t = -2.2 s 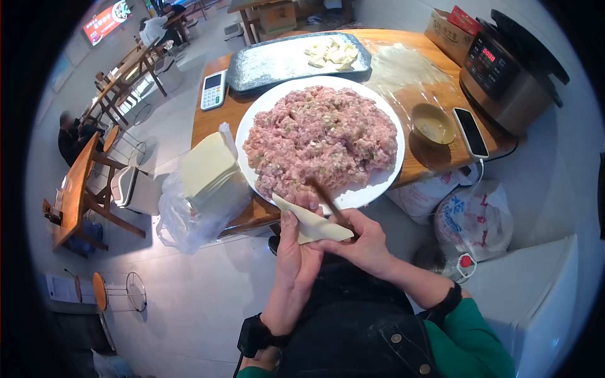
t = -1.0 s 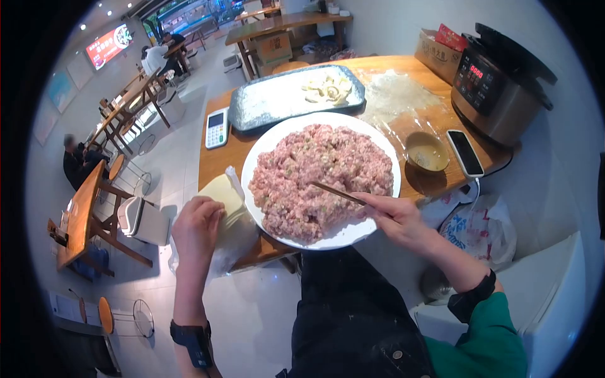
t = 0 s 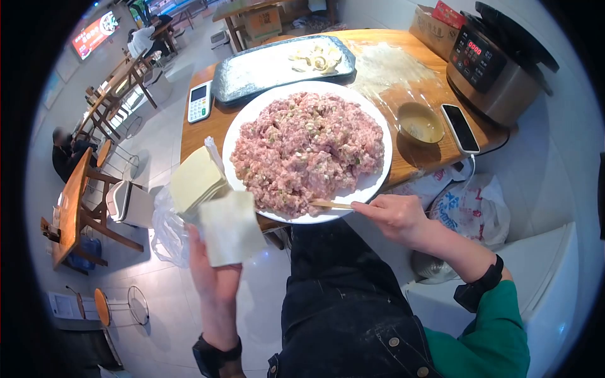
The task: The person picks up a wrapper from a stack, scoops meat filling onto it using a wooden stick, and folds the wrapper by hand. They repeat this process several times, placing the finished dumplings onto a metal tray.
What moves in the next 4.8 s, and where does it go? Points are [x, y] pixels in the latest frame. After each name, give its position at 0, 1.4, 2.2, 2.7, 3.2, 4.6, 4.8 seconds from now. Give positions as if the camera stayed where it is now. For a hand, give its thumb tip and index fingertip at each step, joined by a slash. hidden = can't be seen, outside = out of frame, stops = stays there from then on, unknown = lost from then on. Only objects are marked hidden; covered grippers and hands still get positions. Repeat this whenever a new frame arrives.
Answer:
flat wooden stick: [336, 205] [334, 205] [325, 242] [332, 235] [339, 227] [330, 215] [336, 217]
square dumpling wrapper: [231, 228] [316, 243] [300, 249] [280, 235] [283, 234] [295, 233] [301, 232]
left hand: [191, 226]/[214, 207] [289, 230]/[307, 221] [276, 244]/[295, 229] [249, 234]/[272, 210] [272, 240]/[272, 201] [272, 226]/[277, 210] [285, 227]/[289, 213]
right hand: [376, 216]/[358, 206] [368, 212]/[355, 203] [356, 247]/[345, 240] [347, 235]/[321, 221] [350, 234]/[322, 231] [311, 241]/[311, 225] [319, 229]/[314, 209]

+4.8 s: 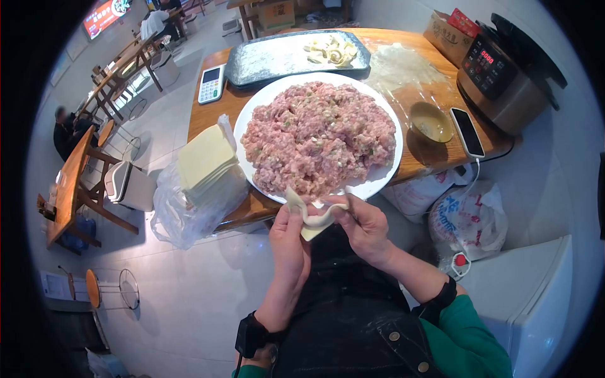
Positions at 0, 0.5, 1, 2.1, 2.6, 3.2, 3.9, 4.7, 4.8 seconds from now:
flat wooden stick: [350, 203] [339, 181] [329, 159] [356, 191] [359, 190] [351, 187] [355, 188] [342, 230] [328, 236]
square dumpling wrapper: [313, 216] [318, 123] hidden hidden hidden hidden hidden hidden hidden
square dumpling wrapper: [205, 156] [205, 156] [213, 146] [184, 153] [153, 164] [308, 250] [321, 233] [302, 239] [305, 234]
left hand: [296, 210]/[302, 196] [283, 190]/[288, 173] [205, 162]/[206, 158] [161, 145]/[162, 137] [146, 179]/[148, 165] [290, 243]/[303, 235] [299, 221]/[315, 212] [280, 232]/[299, 219] [276, 230]/[298, 217]
right hand: [332, 214]/[328, 193] [332, 131]/[344, 124] [362, 177]/[351, 164] [384, 201]/[377, 194] [384, 198]/[378, 192] [392, 196]/[377, 184] [386, 199]/[373, 187] [376, 235]/[365, 222] [363, 241]/[349, 227]

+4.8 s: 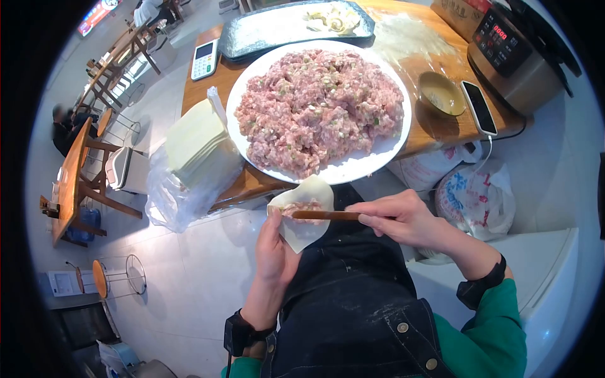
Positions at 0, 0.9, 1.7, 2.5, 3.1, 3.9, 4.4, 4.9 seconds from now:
flat wooden stick: [328, 215] hidden [337, 174] [318, 215] [375, 1] [359, 169] [354, 178] [355, 175]
square dumpling wrapper: [302, 214] [297, 193] [321, 203] [316, 190] outside hidden hidden hidden
square dumpling wrapper: [194, 133] [194, 133] [194, 133] [194, 133] [194, 133] [201, 121] [206, 120] [150, 112]
left hand: [271, 209]/[295, 194] [267, 183]/[276, 157] [312, 183]/[317, 169] [312, 186]/[315, 175] [194, 141]/[194, 120] [199, 132]/[196, 127] [200, 125]/[201, 121] [117, 122]/[139, 106]
right hand: [367, 221]/[351, 206] [368, 202]/[350, 189] [378, 182]/[375, 185] [339, 190]/[327, 171] [366, 21]/[369, 14] [387, 187]/[375, 170] [384, 195]/[372, 179] [388, 193]/[376, 176]

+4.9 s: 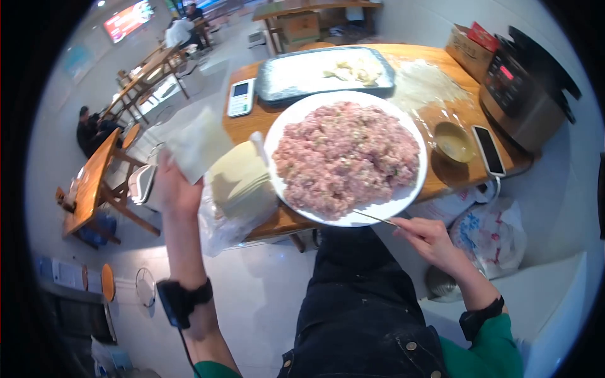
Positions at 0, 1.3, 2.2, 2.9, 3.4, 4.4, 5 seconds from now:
flat wooden stick: [376, 218] [371, 203] [375, 224] [348, 242] [393, 209] [459, 153] [371, 209]
square dumpling wrapper: [197, 144] [331, 262] [338, 250] [328, 250] [317, 230] [335, 226] [342, 237]
left hand: [166, 147]/[187, 136] [309, 258]/[323, 250] [314, 242]/[331, 233] [305, 242]/[322, 229] [286, 218]/[313, 193] [319, 214]/[325, 203] [329, 225]/[334, 210]
right hand: [404, 234]/[394, 220] [413, 214]/[396, 202] [414, 240]/[399, 226] [390, 253]/[370, 243] [374, 233]/[352, 217] [479, 161]/[477, 156] [381, 229]/[382, 224]

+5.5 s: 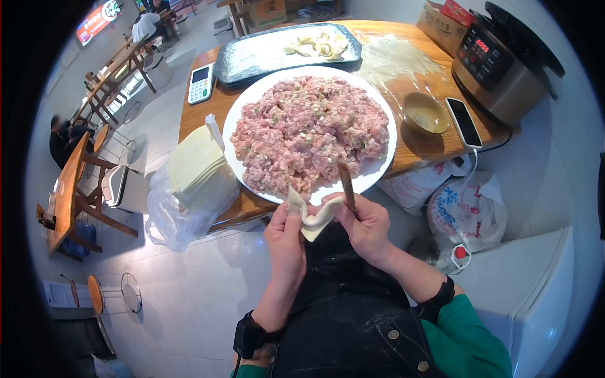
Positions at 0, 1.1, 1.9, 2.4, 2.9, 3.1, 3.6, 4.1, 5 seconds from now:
flat wooden stick: [347, 187] [334, 170] [326, 192] [338, 188] [320, 193] [334, 190] [326, 190] [323, 193] [308, 226]
square dumpling wrapper: [194, 158] [200, 147] [171, 181] [274, 246] [297, 229] [297, 229] [297, 228] [298, 228] [282, 229]
left hand: [293, 208]/[301, 197] [199, 160]/[198, 156] [142, 192]/[158, 170] [254, 244]/[266, 231] [274, 217]/[291, 206] [274, 217]/[291, 207] [274, 216]/[291, 205] [274, 215]/[290, 205] [251, 222]/[272, 207]
right hand: [330, 212]/[325, 202] [363, 188]/[349, 176] [366, 204]/[351, 193] [373, 202]/[358, 189] [361, 203]/[344, 193] [372, 203]/[355, 192] [360, 202]/[345, 189] [358, 203]/[342, 191] [344, 233]/[324, 215]

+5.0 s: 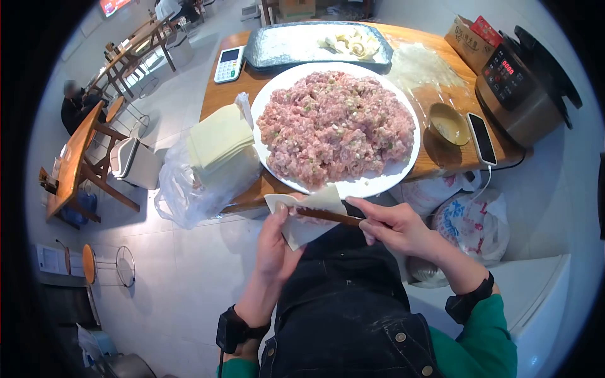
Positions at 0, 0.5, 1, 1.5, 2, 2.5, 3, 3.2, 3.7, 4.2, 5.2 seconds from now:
flat wooden stick: [331, 216] [358, 200] [460, 135] [360, 183] [370, 189] [323, 216] [386, 42] [354, 141] [360, 187] [333, 182] [317, 205]
square dumpling wrapper: [307, 215] [294, 190] [305, 196] [341, 206] [328, 202] [346, 210] [347, 20] hidden hidden hidden hidden
square dumpling wrapper: [219, 133] [219, 133] [219, 133] [219, 133] [219, 133] [219, 133] [219, 133] [228, 123] [186, 110] [253, 215] [297, 214]
left hand: [275, 206]/[298, 193] [248, 199]/[279, 154] [282, 178]/[288, 166] [331, 189]/[337, 176] [301, 192]/[309, 176] [331, 204]/[339, 189] [224, 141]/[223, 134] [224, 137]/[223, 135] [164, 116]/[177, 102] [231, 215]/[244, 200] [277, 199]/[292, 189]
right hand: [366, 227]/[348, 208] [361, 211]/[339, 197] [468, 154]/[466, 145] [398, 194]/[396, 195] [343, 213]/[344, 201] [359, 201]/[352, 189] [390, 71]/[381, 65] [384, 162]/[370, 145] [392, 206]/[383, 190] [374, 204]/[357, 187] [359, 223]/[339, 208]

